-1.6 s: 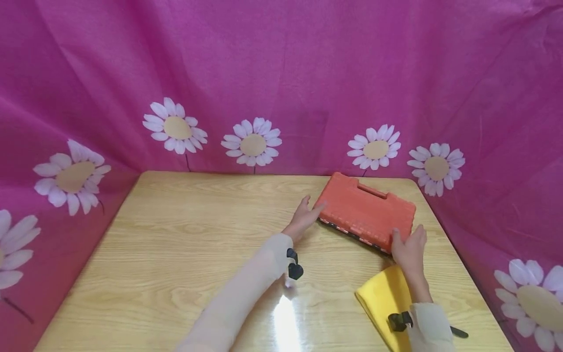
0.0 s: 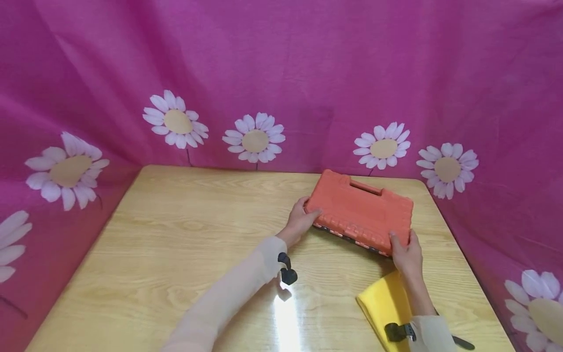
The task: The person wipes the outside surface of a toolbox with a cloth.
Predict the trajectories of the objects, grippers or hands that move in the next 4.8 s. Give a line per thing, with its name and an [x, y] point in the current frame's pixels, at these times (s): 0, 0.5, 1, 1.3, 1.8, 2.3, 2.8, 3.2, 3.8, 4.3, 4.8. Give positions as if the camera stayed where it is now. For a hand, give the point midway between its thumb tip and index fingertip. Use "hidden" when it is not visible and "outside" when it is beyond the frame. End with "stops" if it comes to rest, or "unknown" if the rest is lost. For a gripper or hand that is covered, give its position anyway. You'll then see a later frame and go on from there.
red plastic toolbox: [360, 212] [349, 209] [326, 213] [313, 218] [290, 223] [275, 229] stops
left hand: [318, 201] [307, 200] [285, 206] [270, 215] [250, 226] [234, 236] [230, 239] [229, 239] [230, 217] stops
right hand: [402, 227] [395, 222] [374, 224] [363, 228] [338, 227] [321, 231] [316, 232] [316, 232] unknown

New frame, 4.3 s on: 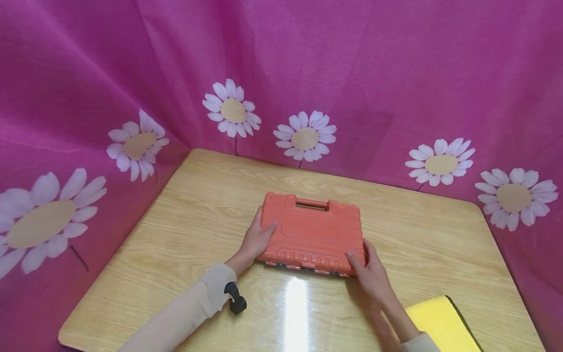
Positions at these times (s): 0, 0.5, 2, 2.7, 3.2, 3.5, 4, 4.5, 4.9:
yellow cloth with black trim: [438, 329] [438, 329] hidden [410, 272] [371, 237] [347, 220] [306, 210] [292, 209] [289, 210]
right hand: [357, 241] [388, 280] unknown

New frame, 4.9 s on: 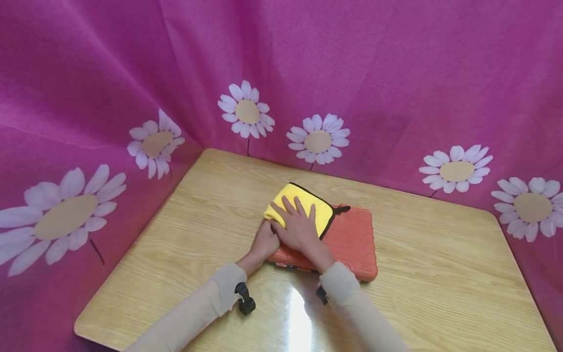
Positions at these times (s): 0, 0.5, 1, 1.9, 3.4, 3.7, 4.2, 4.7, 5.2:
yellow cloth with black trim: [302, 212] [307, 212] [328, 217] [367, 225] [314, 220] [304, 220] [300, 228] [305, 230] [322, 238]

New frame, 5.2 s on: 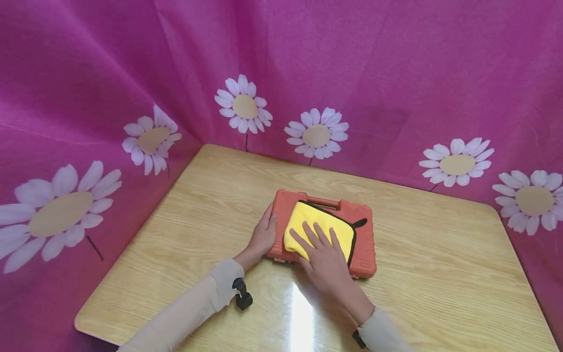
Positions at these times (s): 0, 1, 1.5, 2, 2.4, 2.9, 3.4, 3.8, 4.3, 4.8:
yellow cloth with black trim: [320, 234] [360, 244] [359, 238] [341, 206] [323, 198] [306, 199] [316, 200] [324, 202] [330, 203] [344, 203]
right hand: [296, 241] [340, 252] [352, 233] [331, 191] [311, 184] [290, 184] [299, 188] [308, 187] [315, 196] [335, 200]

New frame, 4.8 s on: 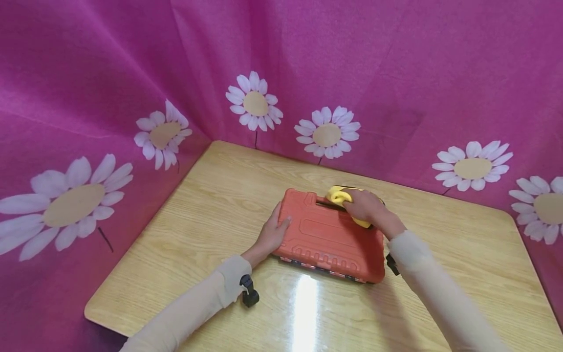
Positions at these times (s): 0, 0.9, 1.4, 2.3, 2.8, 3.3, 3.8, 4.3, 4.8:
yellow cloth with black trim: [353, 204] [383, 218] [388, 229] [391, 255] [393, 267] [394, 272] [390, 265] [341, 249] [313, 251]
right hand: [344, 200] [378, 203] [385, 213] [389, 241] [390, 253] [392, 260] [389, 256] [333, 239] [300, 260]

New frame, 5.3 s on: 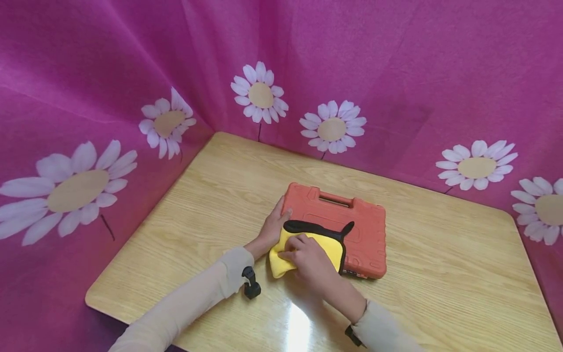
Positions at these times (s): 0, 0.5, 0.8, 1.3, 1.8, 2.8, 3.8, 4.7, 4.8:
yellow cloth with black trim: [309, 251] [310, 255] [321, 259] [339, 267] [366, 275] [398, 283] [387, 242] [352, 228] [345, 223]
right hand: [289, 254] [290, 257] [300, 261] [320, 272] [347, 280] [380, 288] [401, 236] [369, 214] [368, 212]

